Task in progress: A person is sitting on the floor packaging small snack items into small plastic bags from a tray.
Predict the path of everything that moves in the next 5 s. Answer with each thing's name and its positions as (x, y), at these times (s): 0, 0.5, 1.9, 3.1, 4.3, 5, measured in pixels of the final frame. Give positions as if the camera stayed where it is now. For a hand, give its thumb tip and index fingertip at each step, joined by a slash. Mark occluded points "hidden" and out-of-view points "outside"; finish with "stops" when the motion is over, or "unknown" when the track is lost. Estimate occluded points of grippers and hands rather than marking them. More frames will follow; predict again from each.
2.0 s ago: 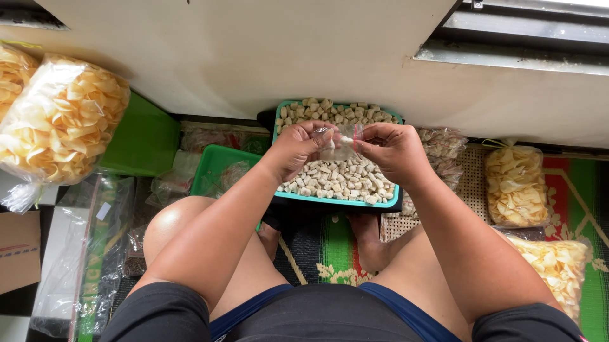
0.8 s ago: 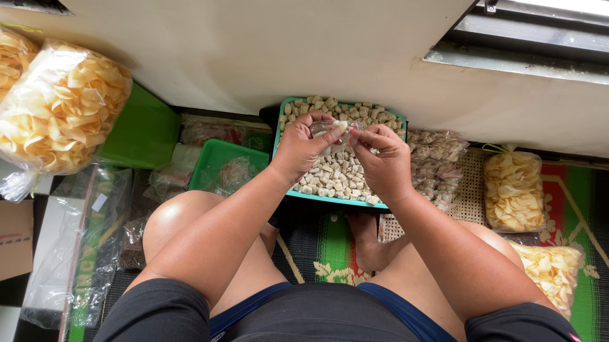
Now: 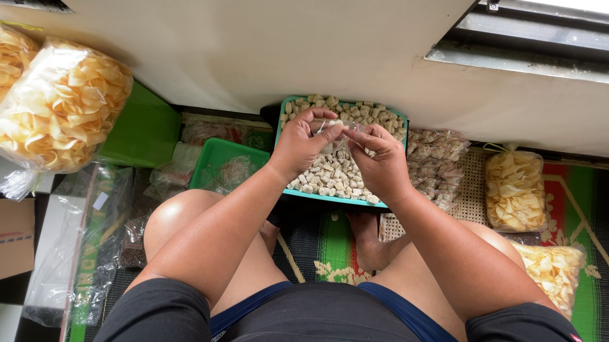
small clear zip bag with red seal: (336, 134) (335, 136) (338, 136) (344, 154) (330, 146) (329, 142)
left hand: (341, 125)/(334, 116) (338, 125)/(333, 120) (340, 126)/(337, 115) (359, 168)/(359, 133) (342, 163)/(332, 135) (336, 158)/(327, 131)
right hand: (351, 140)/(345, 130) (347, 143)/(340, 130) (352, 145)/(339, 140) (347, 156)/(346, 145) (373, 171)/(373, 166) (363, 139)/(366, 134)

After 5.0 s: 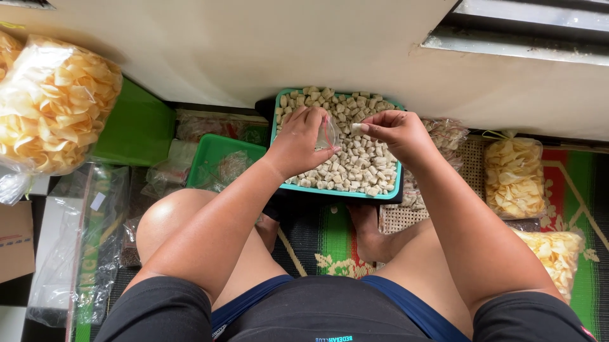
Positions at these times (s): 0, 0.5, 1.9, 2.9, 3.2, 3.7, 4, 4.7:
small clear zip bag with red seal: (326, 134) (336, 139) (345, 135) (320, 121) (323, 120) (335, 119) (340, 119) (338, 129)
small beige snack piece: (359, 127) (339, 142) hidden hidden hidden hidden hidden hidden
left hand: (335, 150)/(324, 122) (345, 163)/(342, 125) (334, 127)/(333, 122) (306, 112)/(306, 112) (309, 113)/(310, 112) (322, 124)/(321, 112) (325, 127)/(324, 120) (322, 115)/(323, 123)
right hand: (361, 130)/(364, 125) (342, 147)/(346, 139) (358, 145)/(357, 143) (383, 133)/(382, 127) (381, 149)/(385, 143) (357, 124)/(358, 119) (359, 124)/(367, 116) (346, 135)/(347, 130)

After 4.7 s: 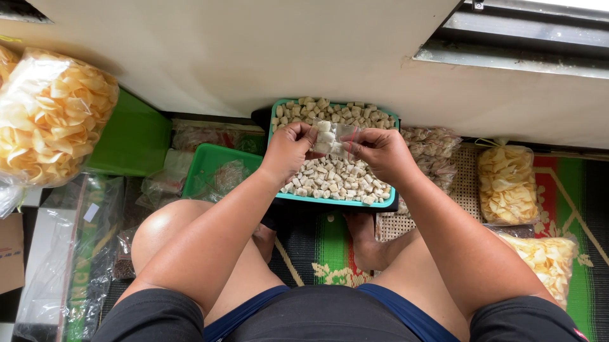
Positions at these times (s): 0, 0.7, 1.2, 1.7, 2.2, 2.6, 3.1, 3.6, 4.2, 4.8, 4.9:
small clear zip bag with red seal: (335, 139) (338, 139) (332, 144) (331, 147) (330, 143) (329, 148) (330, 146) (326, 146) (319, 144) (325, 147) (326, 147)
left hand: (318, 125)/(320, 133) (325, 134)/(324, 136) (322, 128)/(330, 138) (323, 130)/(327, 139) (330, 137)/(322, 133) (328, 131)/(326, 134) (346, 163)/(337, 120) (341, 156)/(337, 137) (331, 153)/(324, 130) (339, 161)/(330, 132) (339, 161)/(331, 131)
right hand: (343, 145)/(343, 140) (342, 141)/(345, 134) (339, 149)/(339, 139) (336, 146)/(334, 146) (341, 146)/(343, 139) (345, 151)/(340, 147) (341, 147)/(342, 141) (334, 144)/(338, 138) (385, 166)/(380, 161) (370, 153)/(370, 147) (364, 148)/(365, 142)

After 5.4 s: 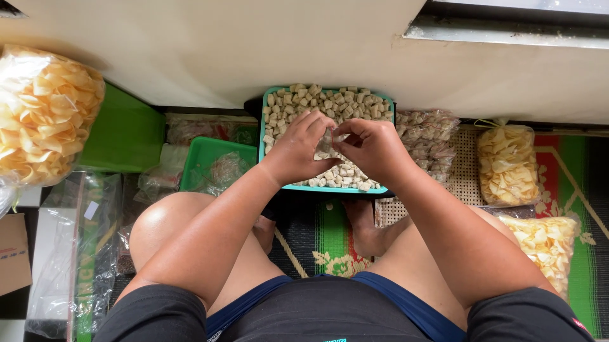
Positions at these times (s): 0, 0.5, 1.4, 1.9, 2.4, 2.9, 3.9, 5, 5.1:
small clear zip bag with red seal: (325, 140) (331, 132) (322, 130) (322, 132) (322, 134) (318, 130) (314, 127) (316, 122) (315, 121)
left hand: (340, 161)/(335, 129) (323, 129)/(325, 130) (314, 118)/(312, 120) (320, 125)/(319, 116) (319, 130)/(316, 116) (316, 124)/(313, 112) (307, 119)/(306, 111) (307, 111)/(305, 106) (306, 111)/(304, 106)
right hand: (337, 145)/(335, 133) (349, 133)/(351, 124) (338, 137)/(335, 134) (335, 138)/(339, 139) (335, 131)/(337, 136) (332, 133)/(334, 138) (362, 149)/(358, 144) (343, 131)/(339, 127) (347, 122)/(348, 115)

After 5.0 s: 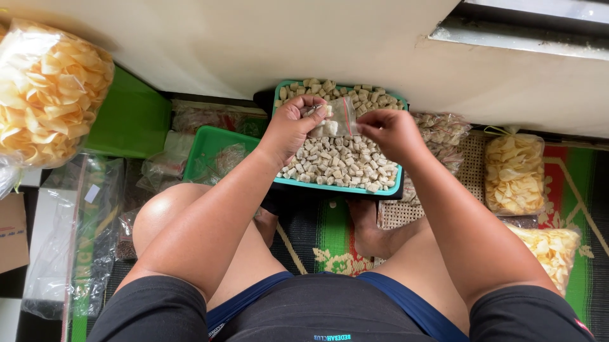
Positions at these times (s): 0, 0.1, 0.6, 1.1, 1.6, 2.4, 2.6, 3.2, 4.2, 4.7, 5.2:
small clear zip bag with red seal: (334, 118) (333, 117) (343, 129) (343, 132) (340, 131) (345, 131) (343, 136) (334, 141) (320, 130) (320, 134) (331, 139)
left hand: (326, 107)/(324, 101) (325, 107)/(323, 101) (336, 118)/(334, 112) (340, 121)/(336, 115) (340, 118)/(336, 113) (345, 133)/(342, 122) (342, 126)/(340, 124) (355, 157)/(355, 133) (342, 154)/(336, 116) (341, 156)/(336, 125) (351, 161)/(345, 136)
right hand: (360, 129)/(356, 125) (367, 121)/(368, 113) (365, 131)/(366, 123) (359, 138)/(359, 129) (356, 135)/(356, 130) (360, 137)/(360, 134) (362, 137)/(358, 133) (341, 142)/(341, 137) (354, 144)/(356, 140) (350, 124)/(350, 124) (339, 140)/(339, 134)

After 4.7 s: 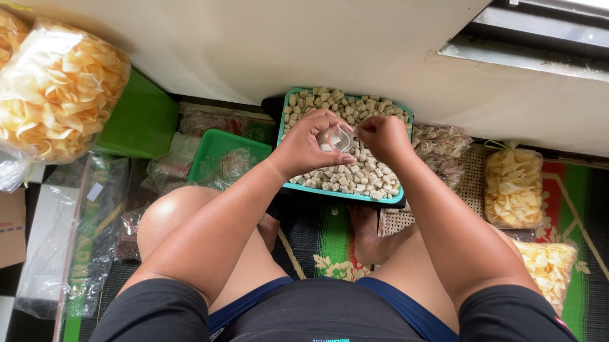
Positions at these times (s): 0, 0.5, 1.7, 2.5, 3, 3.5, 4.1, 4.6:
small clear zip bag with red seal: (334, 140) (344, 146) (340, 141) (343, 143) (345, 153) stops
left hand: (353, 162)/(350, 131) (362, 167)/(356, 142) (359, 159)/(353, 136) (360, 162)/(352, 142) (361, 169)/(351, 150) (355, 167)/(340, 151) (356, 146)/(350, 137) (354, 157)/(353, 135)
right hand: (359, 132)/(359, 132) (352, 147)/(352, 140) (383, 172)/(380, 167) (374, 150)/(374, 147) (352, 155)/(358, 149) (346, 149)/(347, 147) (357, 148)/(355, 139) (359, 142)/(354, 137)

